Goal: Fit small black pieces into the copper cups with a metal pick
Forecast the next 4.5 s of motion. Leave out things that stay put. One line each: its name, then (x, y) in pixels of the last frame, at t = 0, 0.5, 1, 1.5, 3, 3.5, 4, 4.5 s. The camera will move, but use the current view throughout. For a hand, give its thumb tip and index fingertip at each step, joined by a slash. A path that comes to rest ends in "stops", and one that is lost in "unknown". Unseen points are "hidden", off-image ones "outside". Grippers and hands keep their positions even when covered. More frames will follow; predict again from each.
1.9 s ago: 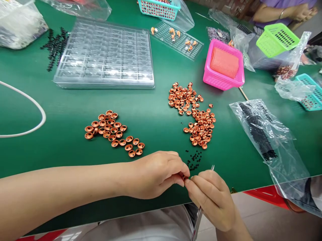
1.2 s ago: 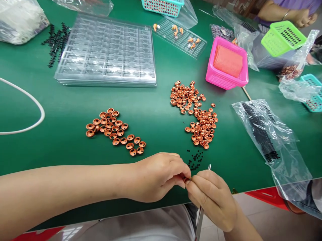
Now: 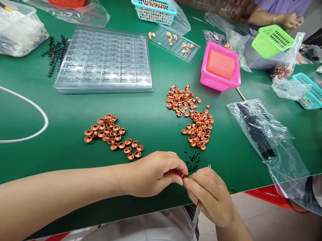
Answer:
metal tweezers: (199, 204) (196, 206) (196, 205) (196, 201) (235, 194) (246, 194) (240, 189) (234, 185)
large pile of copper cups: (192, 116) (192, 116) (192, 116) (192, 116) (192, 116) (192, 116) (187, 119) (194, 126)
small pile of copper cups: (113, 135) (113, 135) (113, 135) (113, 135) (96, 132) (103, 130) stops
left hand: (182, 178)/(186, 182) (181, 177)/(185, 184) (179, 177)/(183, 185) (180, 174)/(184, 178) (140, 138)/(142, 140) (167, 111)/(168, 100) (195, 90)/(195, 86) (210, 102)/(209, 96)
right hand: (190, 190)/(183, 182) (194, 196)/(180, 183) (191, 196)/(178, 184) (187, 182)/(183, 183) (216, 182)/(215, 183) (226, 183)/(224, 183) unknown

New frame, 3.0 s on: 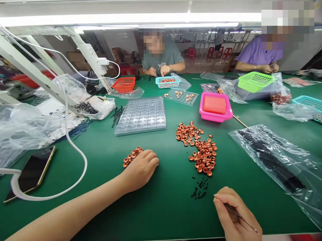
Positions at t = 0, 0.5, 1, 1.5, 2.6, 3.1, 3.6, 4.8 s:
metal tweezers: (236, 214) (248, 216) (245, 213) (243, 212) (248, 203) (245, 198) (239, 202) (235, 205)
copper cup: hidden hidden hidden hidden hidden (192, 169) (192, 169) (186, 173)
large pile of copper cups: (198, 147) (198, 147) (195, 148) (201, 153) (204, 152) stops
left hand: (157, 164)/(159, 166) (176, 142)/(177, 134) (198, 124)/(197, 121) (209, 132)/(208, 128) (186, 164)/(189, 155) (190, 174)/(190, 166) (193, 173)/(194, 168) (184, 175)/(189, 173)
right hand: (216, 200)/(218, 203) (226, 202)/(227, 204) unknown

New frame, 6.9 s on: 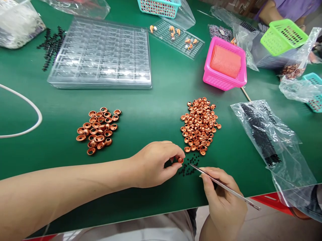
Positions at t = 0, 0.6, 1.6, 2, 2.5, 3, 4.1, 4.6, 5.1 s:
metal tweezers: (224, 187) (222, 188) (226, 192) (219, 196) (216, 198) (212, 201) (216, 202) stops
right hand: (203, 177)/(207, 174) (202, 178)/(205, 176) (206, 181)/(210, 180) (196, 182)/(200, 180) (195, 183)/(197, 181) stops

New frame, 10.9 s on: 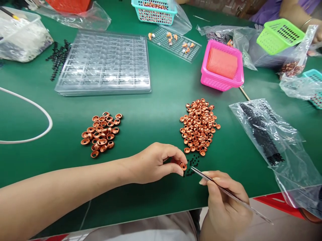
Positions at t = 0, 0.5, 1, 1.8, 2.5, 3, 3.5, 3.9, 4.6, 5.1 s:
metal tweezers: (230, 194) (229, 196) (218, 202) (201, 211) (214, 224) (243, 228) (251, 200) (252, 190) (248, 193) (224, 183)
copper cup: (183, 167) (183, 167) (183, 170) (183, 183) (185, 188) (174, 167) hidden hidden (112, 161) (112, 161)
copper cup: hidden hidden hidden hidden hidden hidden hidden (186, 150) (174, 155) (179, 158)
left hand: (184, 171)/(185, 170) (184, 172)/(185, 170) (184, 175)/(185, 175) (183, 183)/(185, 188) (186, 193)/(187, 193) (171, 171)/(173, 173) (157, 155)/(155, 154) (187, 155)/(185, 150) (174, 158)/(176, 157) (177, 162)/(182, 160)
right hand: (209, 183)/(215, 183) (207, 185)/(213, 185) (209, 192)/(204, 184) (191, 199)/(181, 187) (191, 192)/(191, 193) (225, 194)/(216, 198) (225, 181)/(231, 179) (240, 181)/(231, 176) (226, 181)/(221, 174) (207, 177)/(208, 173)

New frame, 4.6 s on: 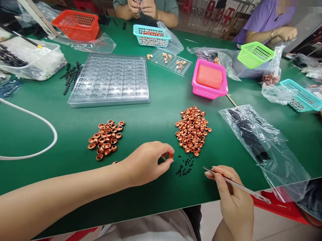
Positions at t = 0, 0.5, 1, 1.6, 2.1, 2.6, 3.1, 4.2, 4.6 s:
metal tweezers: (235, 185) (215, 179) (218, 180) (215, 180) (216, 181) (216, 182) (210, 187) (207, 189) (207, 190)
copper cup: (171, 155) (175, 158) (175, 158) (175, 159) (175, 159) (175, 159) (177, 164) stops
left hand: (170, 158)/(172, 157) (174, 162)/(178, 160) (175, 161)/(178, 160) (175, 162)/(179, 160) (175, 162)/(178, 160) (175, 162)/(179, 160) (177, 164)/(179, 165) stops
right hand: (217, 176)/(213, 171) (201, 175)/(201, 170) (201, 174)/(202, 171) (198, 174)/(198, 170) (199, 174)/(199, 171) (199, 174)/(199, 172) (193, 179)/(191, 174) (189, 179)/(188, 173) (190, 180)/(189, 174)

